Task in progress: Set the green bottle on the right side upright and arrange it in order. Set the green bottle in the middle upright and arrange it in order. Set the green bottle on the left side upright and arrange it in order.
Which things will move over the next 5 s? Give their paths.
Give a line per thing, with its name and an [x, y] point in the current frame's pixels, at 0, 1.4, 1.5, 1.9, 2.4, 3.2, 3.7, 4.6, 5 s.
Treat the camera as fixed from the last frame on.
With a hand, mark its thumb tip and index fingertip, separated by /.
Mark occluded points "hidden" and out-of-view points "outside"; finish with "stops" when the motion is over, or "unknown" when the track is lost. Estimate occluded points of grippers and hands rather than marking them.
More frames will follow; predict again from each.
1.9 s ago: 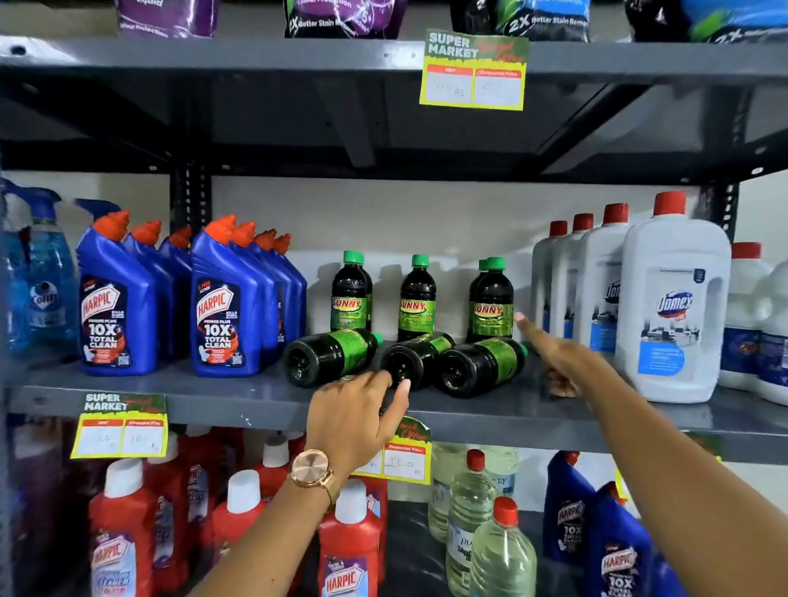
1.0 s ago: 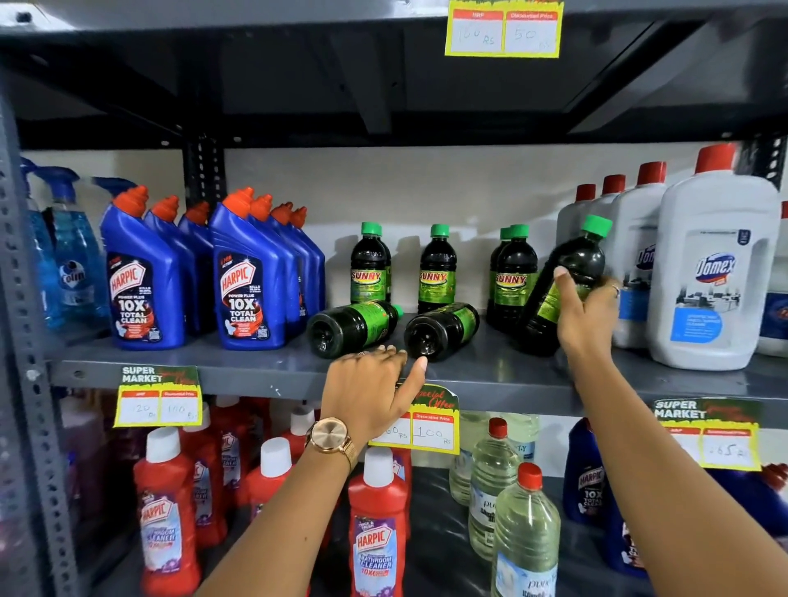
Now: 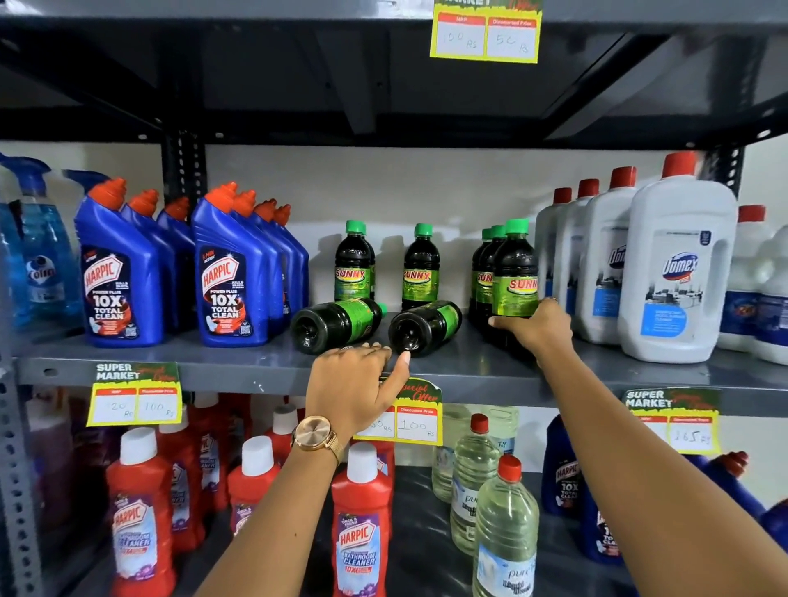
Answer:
dark bottle with green cap and label: [425, 327] [438, 304] [447, 286] [438, 286] [427, 285] stops
dark bottle with green cap and label: [337, 324] [337, 324] [337, 324] [337, 324] [337, 324] [337, 324] [334, 326] [342, 283] [343, 283]
left hand: [403, 350]/[382, 371] [389, 347]/[369, 380] [387, 348]/[366, 385] [387, 349]/[364, 385] [387, 348]/[366, 385] [288, 353]/[285, 330] [280, 355]/[282, 361] [278, 349]/[275, 369] [277, 348]/[276, 368]
right hand: [486, 319]/[523, 316] [437, 281]/[456, 309] [433, 280]/[459, 296] [418, 307]/[438, 304] [401, 327]/[438, 308] [375, 287]/[396, 301] [307, 291]/[347, 329] [321, 302]/[359, 285] [320, 305]/[355, 298]

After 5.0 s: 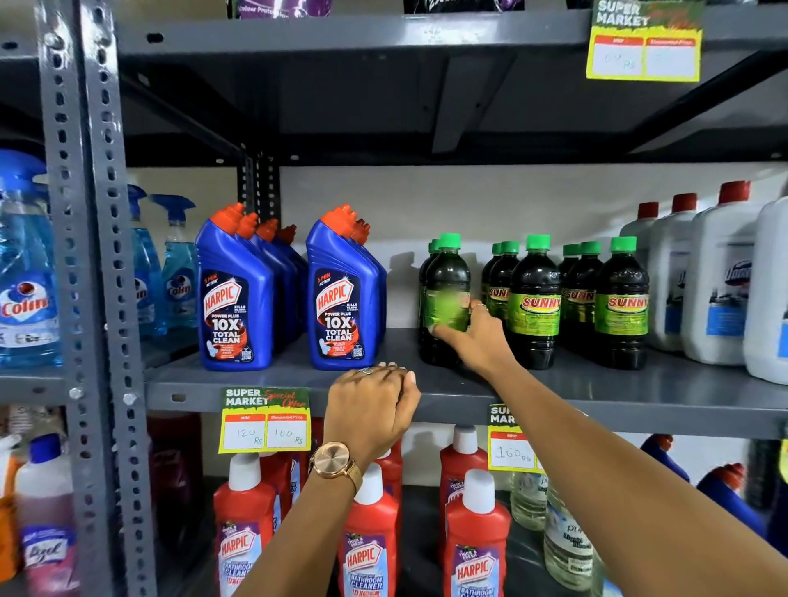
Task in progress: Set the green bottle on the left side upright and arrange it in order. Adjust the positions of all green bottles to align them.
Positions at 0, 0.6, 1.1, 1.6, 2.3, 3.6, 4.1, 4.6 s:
left hand: [406, 372]/[398, 392] [407, 373]/[400, 392] [402, 374]/[392, 399] [466, 362]/[417, 328] [461, 357]/[423, 336] stops
right hand: [429, 326]/[457, 318] [417, 331]/[454, 317] [420, 338]/[453, 324] [513, 355]/[556, 343] [502, 348]/[536, 328] [501, 355]/[532, 328] [505, 354]/[535, 328] [507, 355]/[537, 330]

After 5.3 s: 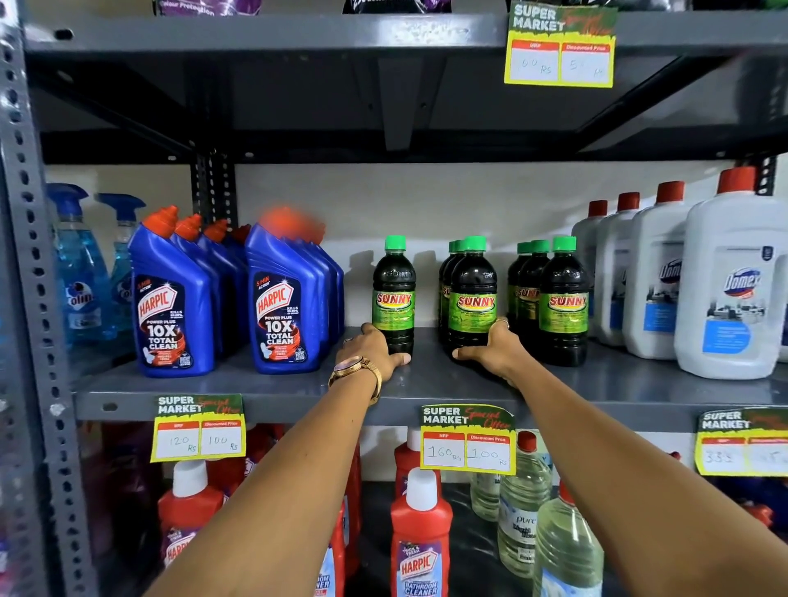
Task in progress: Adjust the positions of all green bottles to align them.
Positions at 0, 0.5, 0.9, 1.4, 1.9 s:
left hand: [406, 355]/[369, 336] [406, 355]/[369, 335] [408, 352]/[369, 335] [530, 371]/[528, 356] [542, 377]/[538, 368]
right hand: [454, 354]/[489, 329] [451, 348]/[489, 330] [453, 351]/[484, 334] [547, 344]/[583, 326] [533, 347]/[554, 331]

